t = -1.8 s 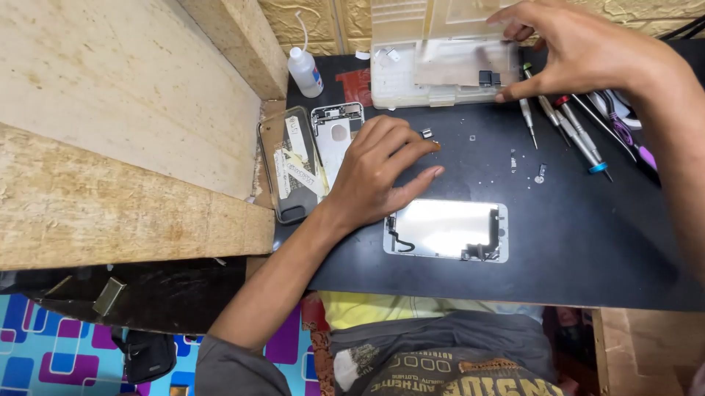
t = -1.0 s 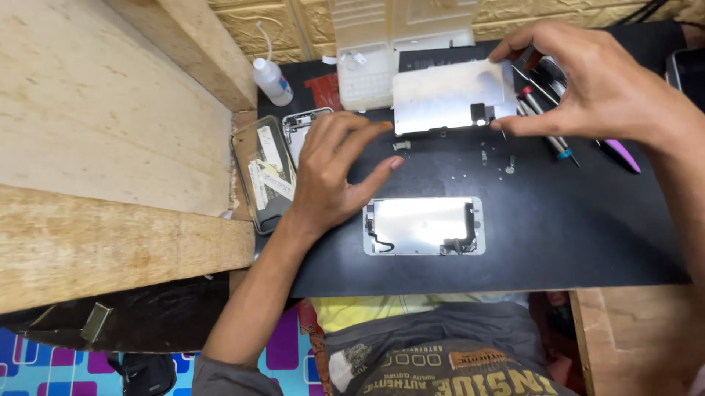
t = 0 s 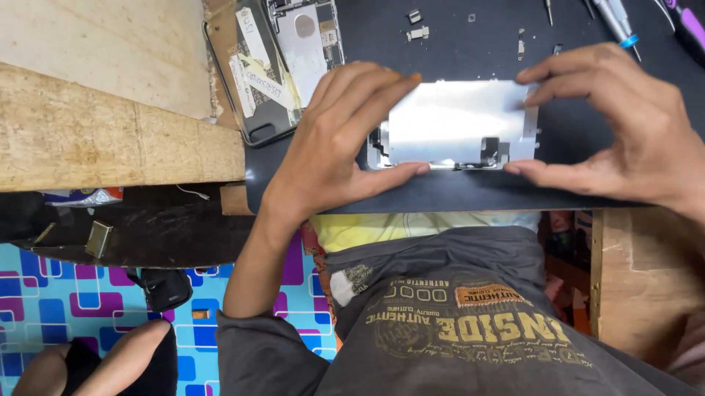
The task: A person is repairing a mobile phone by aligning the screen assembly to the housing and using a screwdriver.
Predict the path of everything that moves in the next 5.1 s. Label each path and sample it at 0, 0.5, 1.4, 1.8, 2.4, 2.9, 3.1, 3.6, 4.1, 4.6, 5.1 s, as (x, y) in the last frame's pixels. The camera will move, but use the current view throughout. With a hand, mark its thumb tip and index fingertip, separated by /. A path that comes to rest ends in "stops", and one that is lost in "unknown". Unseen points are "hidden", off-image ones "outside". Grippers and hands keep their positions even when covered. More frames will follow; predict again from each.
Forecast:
silver metal shield plate: (460, 122) (465, 136) (461, 135) (463, 134) (469, 135) (470, 132) (469, 126) (470, 125) (461, 127) (456, 128) (455, 133)
left hand: (431, 163)/(416, 83) (438, 165)/(434, 95) (425, 156)/(437, 95) (463, 165)/(470, 111) (485, 159)/(479, 162) (488, 165)/(485, 168) (483, 155)/(482, 153) (493, 151)/(492, 149) (487, 158)/(488, 153) (476, 154)/(482, 153) (482, 158)/(487, 155)
right hand: (508, 165)/(532, 101) (504, 179)/(532, 124) (498, 182)/(524, 129) (490, 183)/(530, 132) (486, 184)/(534, 139) (484, 186)/(529, 146) (479, 188)/(530, 143) (478, 185)/(528, 140) (477, 184)/(521, 140) (489, 173)/(521, 127) (491, 174)/(522, 130)

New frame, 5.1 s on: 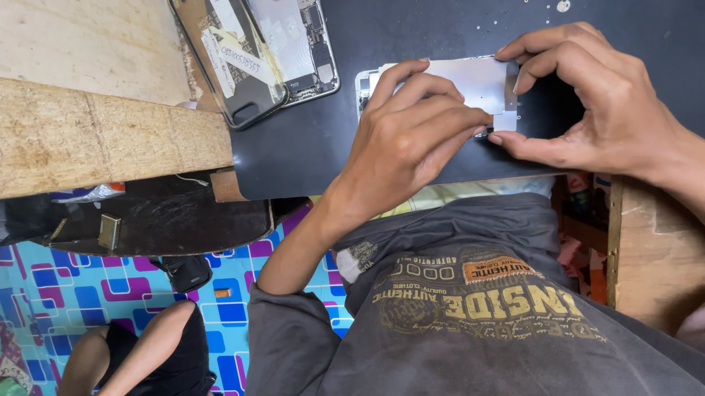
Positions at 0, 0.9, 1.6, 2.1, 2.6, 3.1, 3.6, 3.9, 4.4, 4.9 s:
silver metal shield plate: (448, 97) (451, 102) (445, 103) (442, 102) (440, 107) stops
left hand: (478, 124)/(484, 120) (477, 126)/(488, 118) (432, 143)/(414, 74) (423, 137)/(408, 84) (421, 147)/(407, 98) (415, 145)/(401, 99) (416, 148)/(403, 101) (414, 150)/(402, 104) stops
right hand: (493, 140)/(526, 86) (498, 139)/(532, 94) (495, 144)/(527, 103) (491, 141)/(522, 103) (492, 145)/(510, 108) (487, 149)/(496, 113) (472, 152)/(476, 124) (468, 139)/(475, 119) (467, 147)/(468, 132) (457, 148)/(469, 133)

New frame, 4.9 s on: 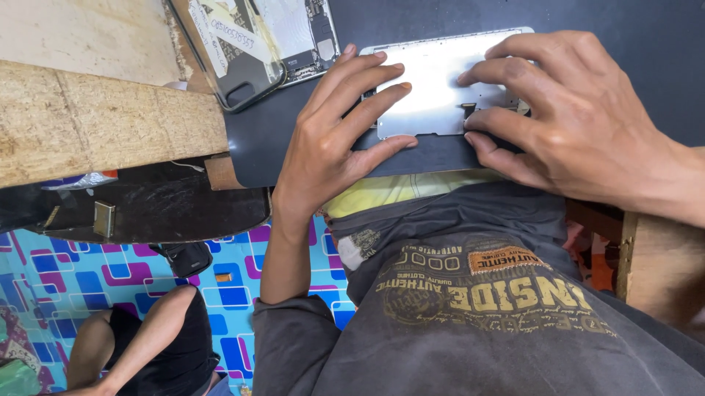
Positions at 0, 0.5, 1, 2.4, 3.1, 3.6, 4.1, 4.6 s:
silver metal shield plate: (446, 93) (445, 91) (443, 92) (448, 85) (450, 85) (449, 86) (454, 76) (450, 78)
left hand: (421, 138)/(409, 90) (420, 135)/(408, 89) (418, 135)/(406, 87) (484, 108)/(473, 102) (477, 114)/(477, 104) (459, 97)/(487, 109) (471, 98)/(491, 104) (474, 100)/(495, 97)
right hand: (468, 136)/(481, 119) (467, 118)/(488, 113) (481, 114)/(493, 104) (495, 128)/(509, 71) (493, 124)/(509, 74) (494, 123)/(510, 74) (501, 114)/(510, 69) (507, 116)/(501, 83)

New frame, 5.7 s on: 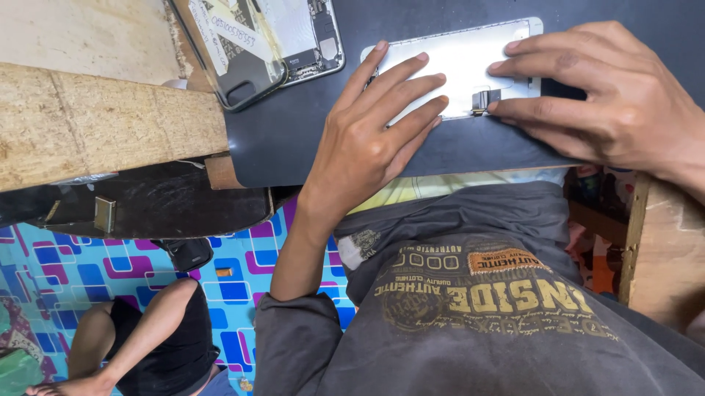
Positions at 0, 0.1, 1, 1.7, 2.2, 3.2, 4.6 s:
left hand: (443, 117)/(447, 103) (442, 116)/(447, 103) (444, 117)/(445, 106) (443, 124)/(460, 103) (445, 127)/(464, 97) (455, 114)/(471, 95) (460, 110)/(484, 94)
right hand: (508, 120)/(495, 106) (509, 119)/(496, 110) (502, 114)/(507, 101) (516, 114)/(498, 106) (510, 112)/(499, 102) (516, 114)/(500, 103) (520, 110)/(513, 98)

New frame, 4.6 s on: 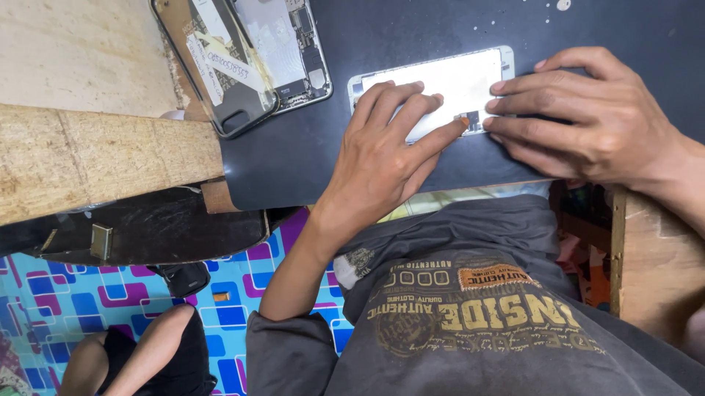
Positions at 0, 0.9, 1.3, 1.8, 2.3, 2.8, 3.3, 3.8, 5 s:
silver metal shield plate: (434, 99) (431, 100) (426, 102) (418, 101) (409, 103) (403, 99) (419, 100) (427, 94) (435, 97)
white phone screen assembly: (433, 99) (430, 100) (425, 102) (417, 101) (408, 103) (404, 101) (418, 100) (426, 94) (434, 97)
left hand: (440, 135)/(460, 120) (453, 147)/(459, 120) (476, 163)/(453, 126) (489, 174)/(447, 126) (465, 169)/(450, 137) (469, 169)/(450, 134) (471, 162)/(444, 117) (447, 180)/(403, 97) (440, 165)/(416, 101)
right hand: (495, 133)/(488, 123) (497, 133)/(486, 119) (485, 115)/(480, 114) (435, 90)/(420, 81) (388, 126)/(362, 116) (385, 131)/(365, 116) (442, 104)/(423, 79) (482, 130)/(470, 89) (487, 133)/(490, 89)

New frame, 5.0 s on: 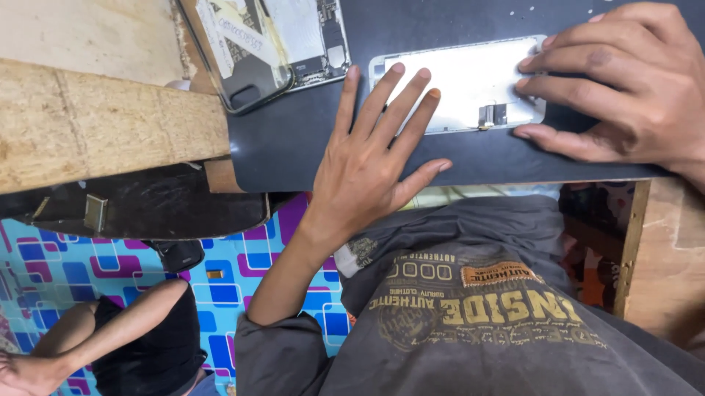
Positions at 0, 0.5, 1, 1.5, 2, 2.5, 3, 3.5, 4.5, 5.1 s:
left hand: (455, 161)/(439, 91) (462, 156)/(447, 83) (506, 166)/(506, 75) (505, 163)/(508, 76) (504, 153)/(508, 82) (496, 119)/(491, 117) (493, 126)/(483, 117) (479, 123)/(476, 113) (492, 113)/(489, 116) (485, 122)/(493, 123)
right hand: (510, 130)/(519, 83) (565, 79)/(558, 74) (563, 88)/(552, 86) (546, 87)/(555, 78) (545, 80)/(561, 77) (543, 83)/(564, 79) (542, 88)/(555, 81) (494, 127)/(509, 118) (508, 122)/(525, 115) (511, 128)/(509, 116)

